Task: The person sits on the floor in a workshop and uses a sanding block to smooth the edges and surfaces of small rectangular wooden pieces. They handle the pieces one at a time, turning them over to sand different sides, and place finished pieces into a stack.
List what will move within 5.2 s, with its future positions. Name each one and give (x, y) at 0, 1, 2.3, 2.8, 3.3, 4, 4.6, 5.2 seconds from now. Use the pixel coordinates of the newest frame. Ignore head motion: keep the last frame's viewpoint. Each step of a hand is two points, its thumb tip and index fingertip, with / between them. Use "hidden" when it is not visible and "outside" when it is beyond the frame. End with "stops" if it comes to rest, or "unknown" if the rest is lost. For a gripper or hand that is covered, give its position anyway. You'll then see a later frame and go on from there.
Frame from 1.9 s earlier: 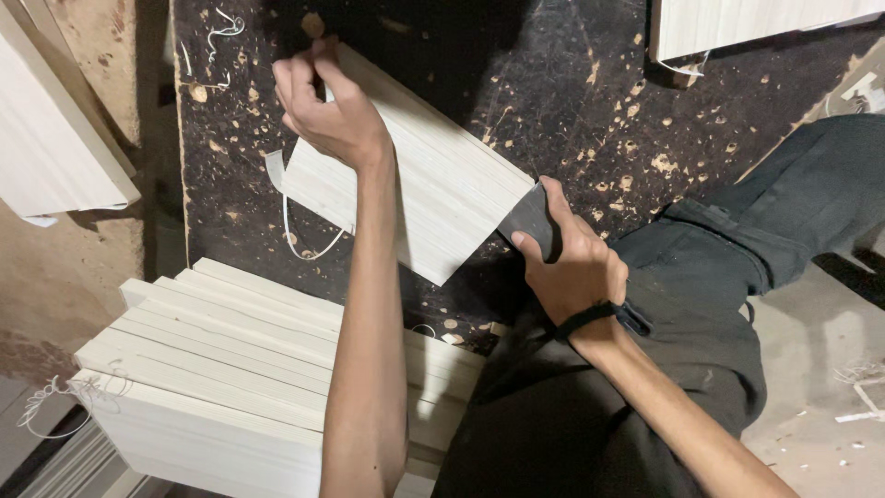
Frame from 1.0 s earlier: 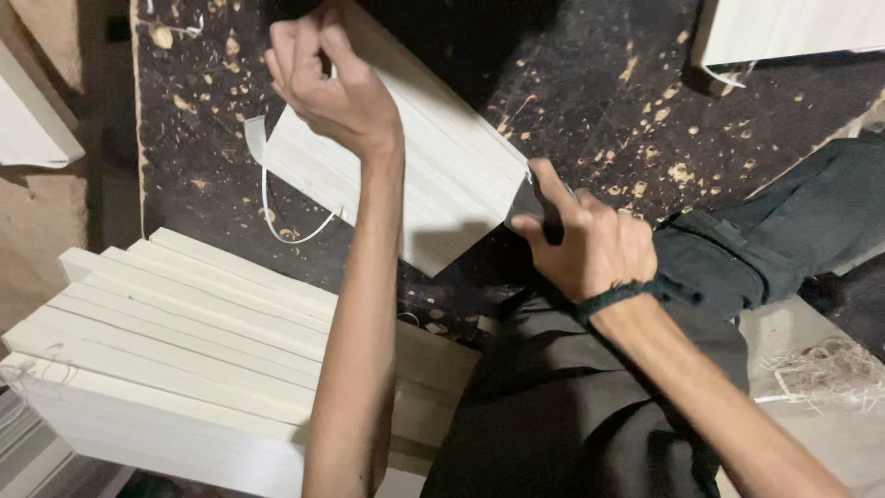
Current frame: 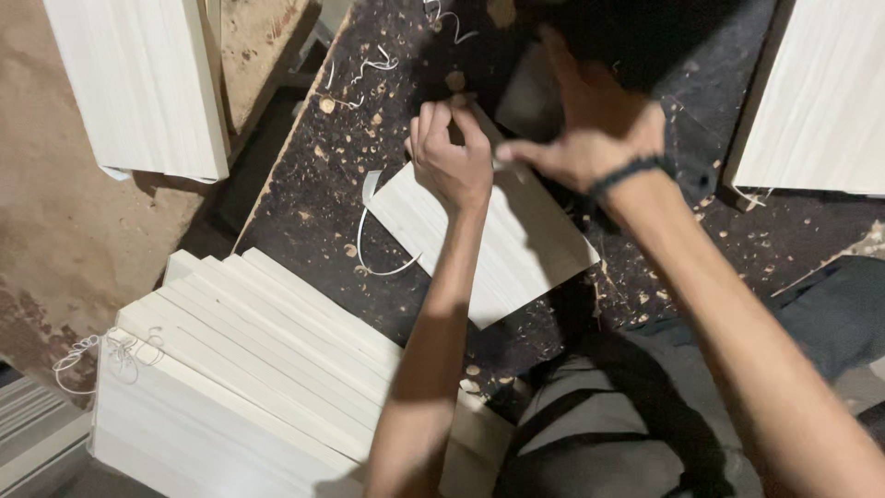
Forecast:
flat metal scraper with dark handle: (536, 97) (561, 343) (564, 300) (759, 368) (627, 323) (521, 286) (427, 194) (507, 180)
pale rectangular wooden board: (484, 214) (475, 233) (455, 268) (453, 275) (487, 292) (454, 272) (433, 270) (448, 255)
left hand: (458, 103)/(463, 110) (570, 297)/(559, 287) (512, 236)/(515, 182) (520, 264)/(538, 249) outside (378, 167)/(369, 153) (384, 186)/(387, 160) (410, 166)/(397, 160)
right hand: (518, 162)/(554, 56) (556, 372)/(572, 302) (587, 266)/(559, 295) (784, 357)/(740, 364) (603, 340)/(660, 278) (515, 302)/(538, 249) (433, 219)/(430, 178) (484, 240)/(523, 137)

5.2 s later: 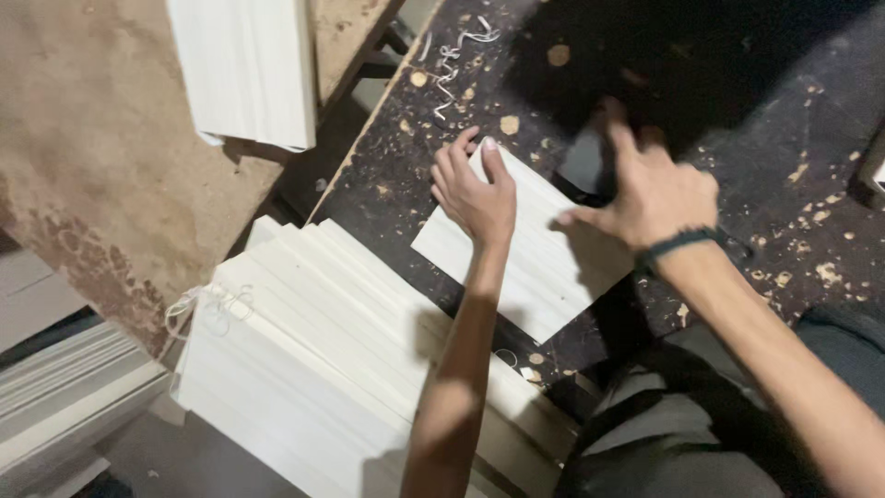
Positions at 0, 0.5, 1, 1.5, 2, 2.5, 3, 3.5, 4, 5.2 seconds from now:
flat metal scraper with dark handle: (592, 163) (651, 206) (642, 171) (677, 177) (791, 211) outside (868, 259) (764, 298) (760, 275) hidden
pale rectangular wooden board: (523, 238) (513, 237) (518, 191) hidden hidden hidden hidden hidden hidden hidden
pale rectangular wooden board: (877, 163) (877, 163) (877, 163) (877, 163) (877, 163) outside (564, 215) (623, 234) (614, 237) hidden
left hand: (490, 145)/(476, 139) (491, 153)/(433, 136) (474, 177)/(462, 143) unknown
right hand: (561, 225)/(614, 118) (615, 233)/(694, 163) (624, 208)/(688, 144) (644, 207)/(729, 150) (758, 215)/(871, 182) outside (824, 261)/(875, 225) (814, 292)/(745, 288) (771, 234)/(737, 267) unknown

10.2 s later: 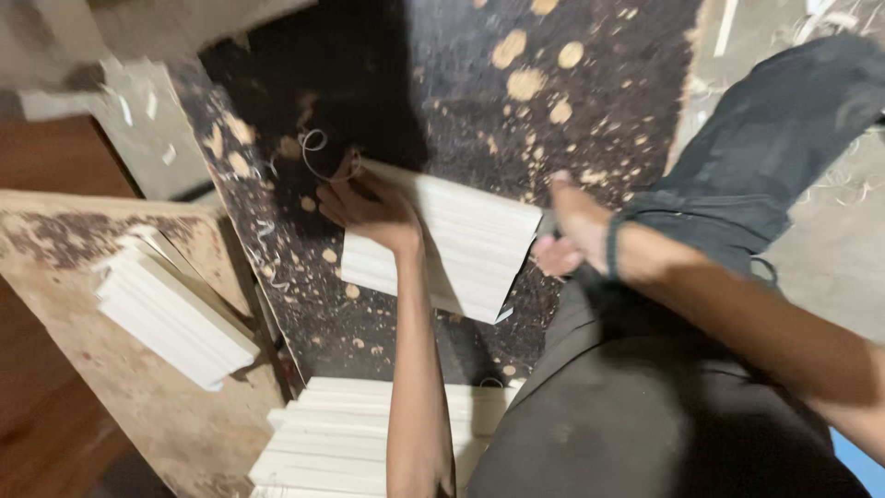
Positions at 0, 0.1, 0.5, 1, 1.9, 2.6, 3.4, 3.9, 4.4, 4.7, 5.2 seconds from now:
flat metal scraper with dark handle: (549, 228) (547, 221) (621, 249) (433, 169) (516, 189) (551, 231) (385, 156) (530, 143) (526, 133) (619, 102) (590, 219)
pale rectangular wooden board: (440, 241) (435, 235) (419, 233) (390, 219) (409, 230) (415, 227) (418, 225) (418, 220) (413, 235) (408, 218) (456, 207)
left hand: (354, 168)/(354, 162) (353, 163)/(351, 159) (377, 172)/(317, 182) (502, 241)/(508, 223) (298, 208)/(289, 211) (335, 146)/(319, 132) (330, 172)/(324, 147) (337, 142)/(321, 147) (354, 218)/(329, 219) (423, 283)/(394, 270) (510, 156)/(482, 103)
right hand: (565, 174)/(543, 223) (561, 174)/(543, 226) (643, 216)/(607, 235) (458, 190)/(449, 117) (545, 227)/(535, 140) (538, 258)/(551, 181) (401, 174)/(414, 137) (500, 213)/(538, 88) (507, 185)/(555, 94) (584, 145)/(627, 88) (615, 200)/(573, 227)

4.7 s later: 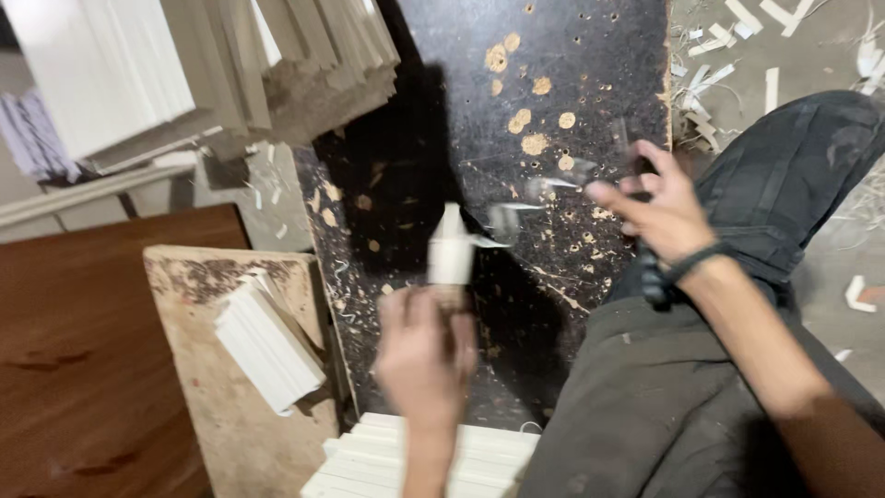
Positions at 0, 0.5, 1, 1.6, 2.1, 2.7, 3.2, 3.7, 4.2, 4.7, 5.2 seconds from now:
flat metal scraper with dark handle: (629, 159) (611, 256) (626, 244) (719, 178) (695, 194) (637, 224) (630, 232) (433, 172) (600, 206) (646, 262) (572, 294)
pale rectangular wooden board: (451, 256) (496, 254) (500, 258) (478, 246) (476, 258) (526, 235) (522, 252) (519, 258) (510, 198) (491, 320) (510, 334)
left hand: (458, 304)/(434, 291) (539, 208)/(513, 168) (542, 210)/(522, 169) (577, 210)/(569, 201) (544, 150)/(540, 159) (607, 128)/(615, 69) (447, 196)/(438, 186) (443, 195)/(439, 182) (487, 109)/(474, 119) (594, 340)/(599, 327) (437, 286)/(446, 296)
right hand: (600, 194)/(638, 149) (630, 238)/(597, 265) (626, 204)/(624, 249) (713, 185)/(742, 165) (682, 206)/(717, 176) (624, 252)/(661, 186) (613, 241)/(636, 193) (459, 202)/(467, 169) (608, 226)/(613, 162) (641, 278)/(628, 239) (562, 264)/(569, 308)

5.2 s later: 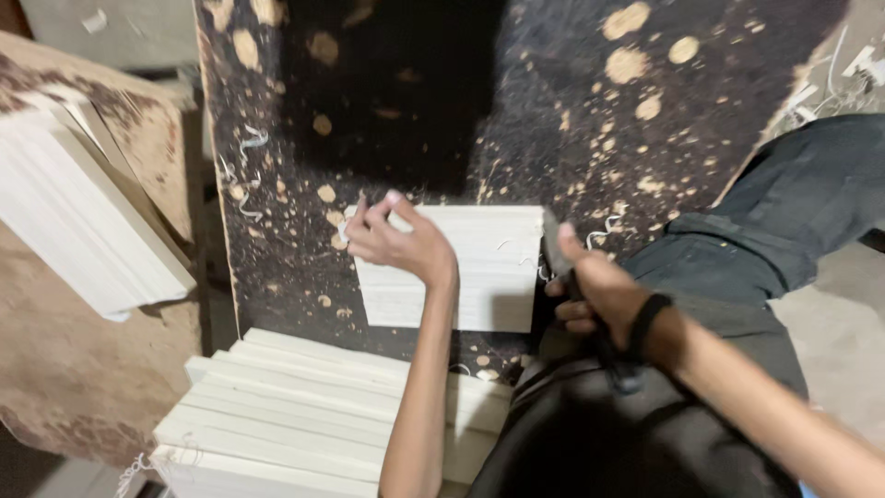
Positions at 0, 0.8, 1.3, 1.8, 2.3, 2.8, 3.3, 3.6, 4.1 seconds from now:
flat metal scraper with dark handle: (559, 256) (704, 187) (584, 233) (597, 243) (605, 218) (558, 166) (487, 134) (508, 163) (482, 132)
pale rectangular wooden board: (451, 267) (419, 258) (452, 236) (468, 237) (471, 231) (453, 195) (451, 200) (446, 196) (443, 199)
left hand: (386, 195)/(391, 209) (337, 206)/(311, 203) (382, 163)/(373, 151) (393, 160)/(384, 154) (399, 176)/(388, 152) (403, 117)/(392, 82) (406, 123)/(403, 84) (406, 119)/(402, 87) (395, 104)/(395, 80)
right hand: (562, 221)/(546, 267) (674, 213)/(712, 167) (563, 256)/(595, 192) (581, 253)/(619, 196) (595, 242)/(607, 185) (553, 193)/(547, 132) (494, 152)/(507, 106) (480, 173)/(487, 111) (463, 144)/(479, 100)

